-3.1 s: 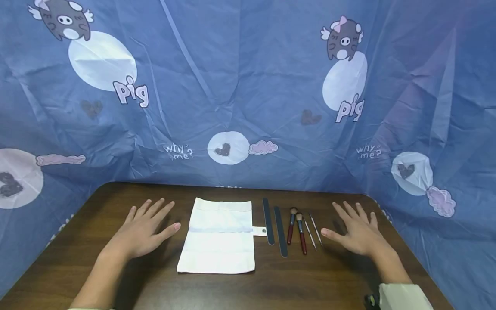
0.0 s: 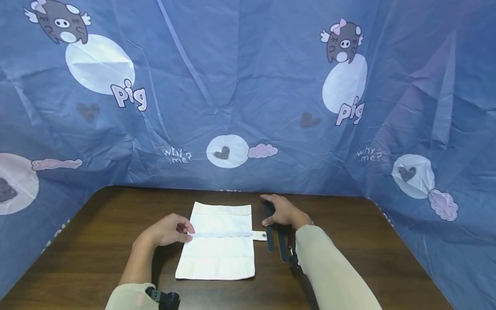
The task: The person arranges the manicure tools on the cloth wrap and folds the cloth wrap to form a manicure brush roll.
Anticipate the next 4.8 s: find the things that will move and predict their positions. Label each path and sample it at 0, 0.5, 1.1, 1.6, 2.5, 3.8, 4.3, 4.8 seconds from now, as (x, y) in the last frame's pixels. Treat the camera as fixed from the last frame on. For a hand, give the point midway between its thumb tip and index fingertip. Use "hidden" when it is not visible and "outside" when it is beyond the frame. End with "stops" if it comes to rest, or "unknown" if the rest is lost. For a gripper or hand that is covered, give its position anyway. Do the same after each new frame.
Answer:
black nail file: (269, 226) (267, 215) (233, 198) (208, 196) (207, 206) (197, 227) (195, 234) (192, 240)
right hand: (258, 206) (258, 192) (233, 171) (214, 172) (215, 186) (204, 207) (201, 213) (198, 218)

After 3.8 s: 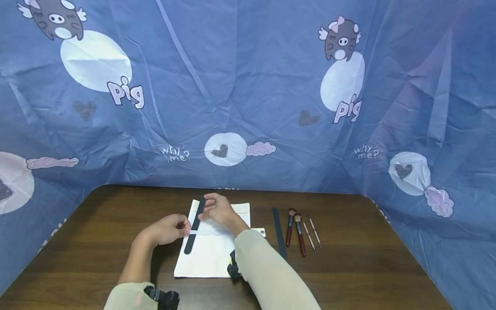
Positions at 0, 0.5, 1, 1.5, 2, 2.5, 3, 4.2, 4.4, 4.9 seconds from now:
black nail file: (195, 226) (193, 233) (191, 238) (190, 243) stops
black nail file: (279, 232) (279, 232) (279, 232) (279, 232) (279, 232) (279, 232) (280, 235) (274, 219) (266, 211) (239, 201)
left hand: (190, 229) (190, 229) (190, 228) (190, 228) (191, 229) (198, 226) (205, 231) stops
right hand: (202, 205) (199, 212) (196, 217) (202, 211) (235, 197) (265, 201) (270, 209) (265, 188) (261, 180) (244, 173)

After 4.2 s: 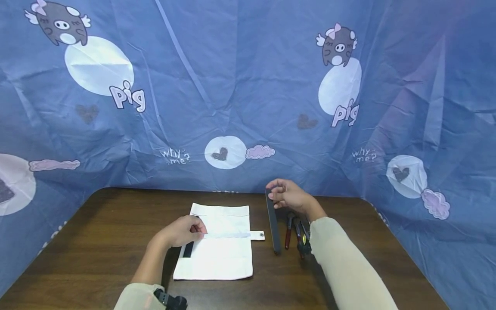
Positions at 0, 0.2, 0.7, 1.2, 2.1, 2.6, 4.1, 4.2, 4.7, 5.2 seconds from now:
black nail file: (273, 220) (265, 212) (238, 202) (223, 201) (215, 210) (211, 213) (207, 230) (206, 232) (204, 239) (204, 241)
right hand: (265, 191) (261, 183) (243, 176) (230, 176) (225, 183) (219, 192) (211, 209) (211, 210) (210, 213) (210, 214)

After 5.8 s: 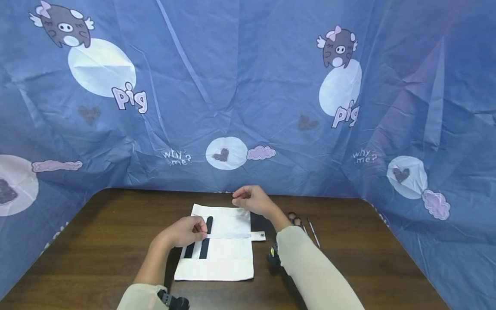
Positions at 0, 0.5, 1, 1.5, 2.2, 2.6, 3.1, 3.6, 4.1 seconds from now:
red-handled brush: (291, 219) (291, 219) (291, 231) (286, 229) (280, 231) (281, 231) (280, 227) (278, 218) (257, 200)
left hand: (205, 231) (216, 232) stops
right hand: (232, 198) (264, 197) (281, 215) (278, 219) (272, 227) (270, 219) (271, 216) (269, 210) (252, 191)

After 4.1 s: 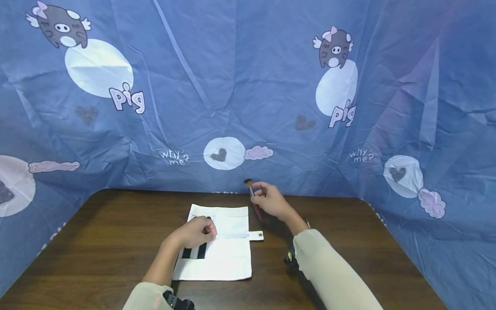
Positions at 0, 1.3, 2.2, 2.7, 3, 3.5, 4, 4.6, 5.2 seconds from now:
red-handled brush: (254, 200) (220, 213) (219, 226) (216, 238) (216, 239) (216, 243) stops
left hand: (213, 233) (212, 232) (212, 232) (212, 232) (212, 232) (212, 232) (213, 229) (224, 231) (222, 231)
right hand: (250, 191) (222, 198) (218, 210) (217, 220) (219, 222) (226, 216) (266, 209) (291, 220) (288, 224)

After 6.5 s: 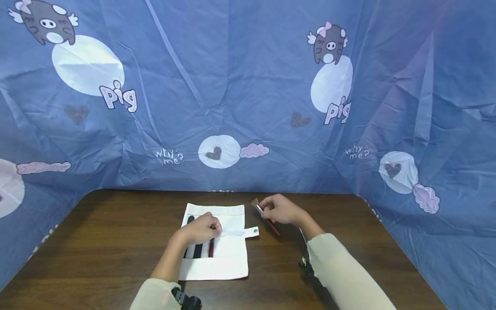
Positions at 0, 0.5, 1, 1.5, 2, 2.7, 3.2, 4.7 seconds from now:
red-handled brush: (266, 217) (247, 212) (233, 209) (226, 210) (226, 220) (225, 222) (223, 234) (223, 238)
right hand: (259, 210) (240, 205) (230, 199) (226, 199) (226, 206) (225, 205) (225, 216) (281, 209)

